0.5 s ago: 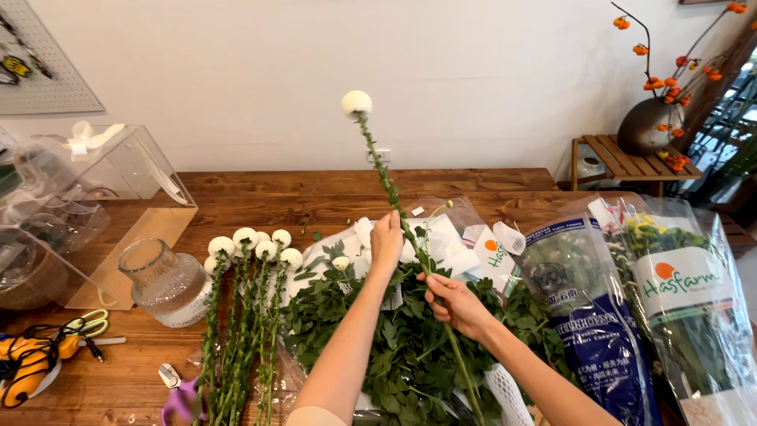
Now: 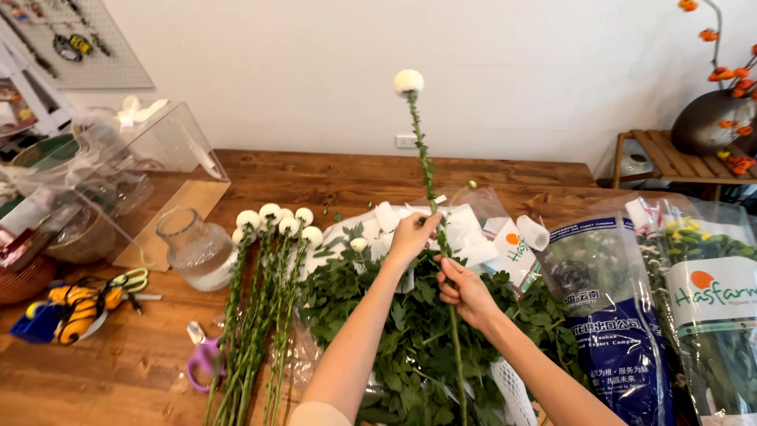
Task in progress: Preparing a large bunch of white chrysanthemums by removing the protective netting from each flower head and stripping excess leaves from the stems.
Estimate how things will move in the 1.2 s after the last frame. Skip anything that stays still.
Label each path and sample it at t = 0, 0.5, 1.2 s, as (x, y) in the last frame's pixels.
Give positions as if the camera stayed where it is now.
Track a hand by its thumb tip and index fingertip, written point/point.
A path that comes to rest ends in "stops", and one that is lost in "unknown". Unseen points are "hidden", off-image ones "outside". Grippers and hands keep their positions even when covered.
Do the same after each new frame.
long-stemmed white chrysanthemum: (441, 240) (441, 247) (271, 285)
left hand: (444, 216)/(437, 222) (414, 246)/(416, 269) (276, 277)/(276, 277)
right hand: (443, 260)/(433, 257) (435, 266)/(426, 264) (305, 323)/(313, 322)

